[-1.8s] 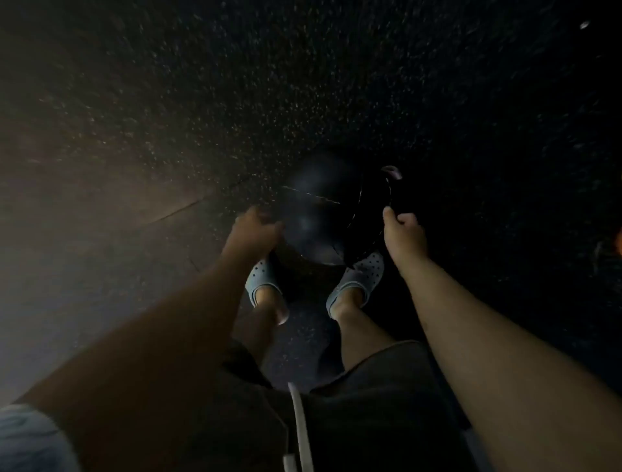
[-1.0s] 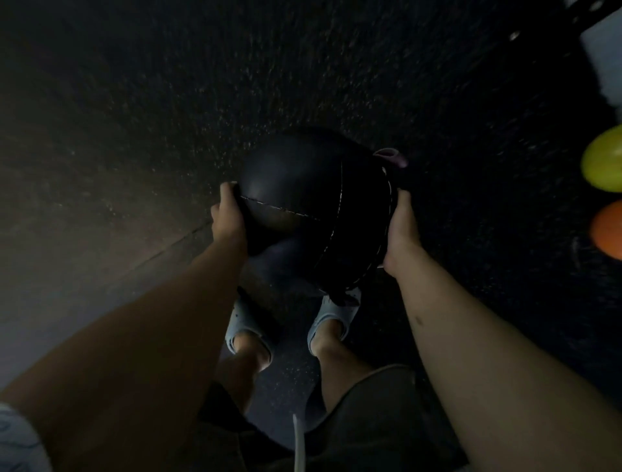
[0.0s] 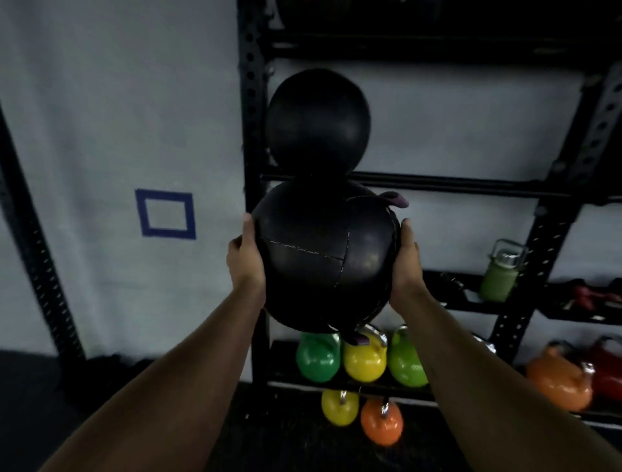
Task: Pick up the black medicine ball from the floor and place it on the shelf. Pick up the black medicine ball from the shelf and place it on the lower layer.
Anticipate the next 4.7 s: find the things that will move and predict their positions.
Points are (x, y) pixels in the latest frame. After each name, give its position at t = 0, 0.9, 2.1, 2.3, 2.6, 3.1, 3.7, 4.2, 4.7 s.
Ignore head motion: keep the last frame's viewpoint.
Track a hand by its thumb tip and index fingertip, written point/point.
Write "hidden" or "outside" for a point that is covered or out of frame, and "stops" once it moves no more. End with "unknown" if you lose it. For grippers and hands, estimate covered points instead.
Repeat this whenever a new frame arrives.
black medicine ball with purple tabs: (326, 255) (436, 127) (412, 143) (418, 143) (411, 143) stops
left hand: (249, 215)/(262, 231) (404, 88)/(380, 101) (403, 115)/(384, 113) (412, 106)/(399, 103) (480, 50)/(472, 37) outside outside outside outside
right hand: (402, 221)/(386, 233) (507, 96)/(484, 111) (461, 119)/(457, 121) (478, 106)/(477, 107) (537, 44)/(533, 48) outside outside outside outside

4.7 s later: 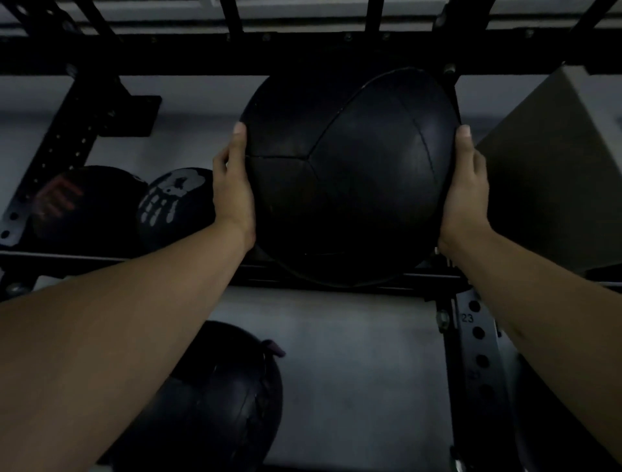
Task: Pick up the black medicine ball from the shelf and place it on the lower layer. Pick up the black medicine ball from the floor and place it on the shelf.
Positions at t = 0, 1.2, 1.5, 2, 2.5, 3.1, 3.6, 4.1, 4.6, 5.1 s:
large black medicine ball: (350, 170) (382, 384) (371, 414) (371, 407) (373, 426) stops
left hand: (250, 127)/(263, 139) (286, 349)/(281, 344) (313, 363)/(299, 346) (308, 359)/(295, 344) outside unknown
right hand: (462, 129)/(455, 141) (503, 358)/(485, 344) (445, 364)/(442, 348) (445, 362)/(439, 343) outside unknown

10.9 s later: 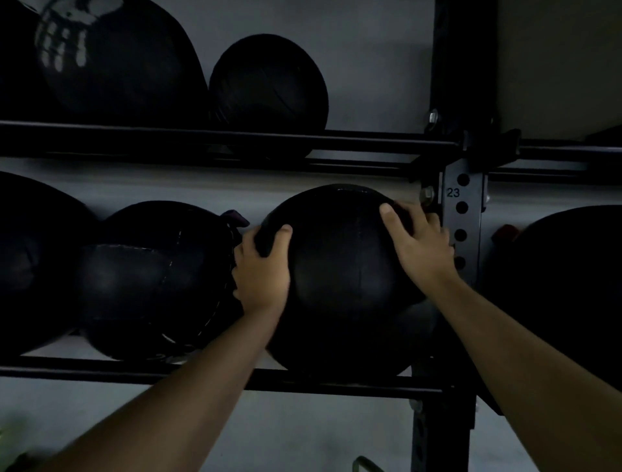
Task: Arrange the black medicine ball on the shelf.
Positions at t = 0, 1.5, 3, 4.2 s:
large black medicine ball: (348, 282) (347, 260) stops
left hand: (286, 224)/(265, 224) (99, 199)/(115, 217) (133, 217)/(137, 202) (49, 203)/(58, 195)
right hand: (385, 208)/(392, 205) (123, 223)/(186, 213) (162, 204)/(194, 203) (163, 217)/(183, 207)

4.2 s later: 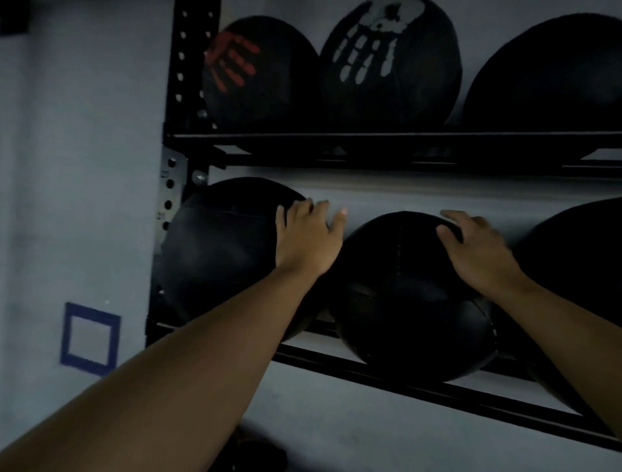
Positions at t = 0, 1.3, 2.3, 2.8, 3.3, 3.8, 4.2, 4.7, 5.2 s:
black medicine ball with purple tabs: (413, 297) (407, 269) stops
small black rubber medicine ball: (554, 86) (554, 86) (554, 86) (549, 86) (542, 84) (539, 85) (542, 86) (553, 82) (553, 82)
left hand: (342, 209)/(327, 201) (197, 192)/(196, 186) (562, 7)/outside (583, 20)/(555, 16) (569, 28)/(535, 21) (572, 37)/(537, 20) (560, 22)/(532, 9) (376, 3)/outside (354, 33)/(344, 14)
right hand: (438, 226)/(439, 215) (225, 197)/(262, 179) outside outside/(621, 28) (602, 2)/(591, 22) (605, 13)/(598, 6) (581, 8)/(575, 4) (436, 5)/(441, 1) (370, 33)/outside

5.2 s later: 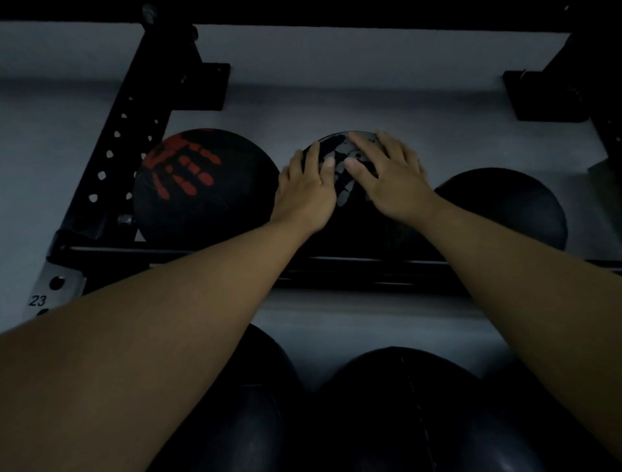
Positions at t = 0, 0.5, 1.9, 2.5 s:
left hand: (330, 159)/(314, 141) (343, 160)/(320, 141) (174, 149)/(174, 134) (182, 164)/(176, 137)
right hand: (347, 161)/(350, 133) (359, 164)/(360, 136) (199, 142)/(203, 127) (193, 159)/(208, 136)

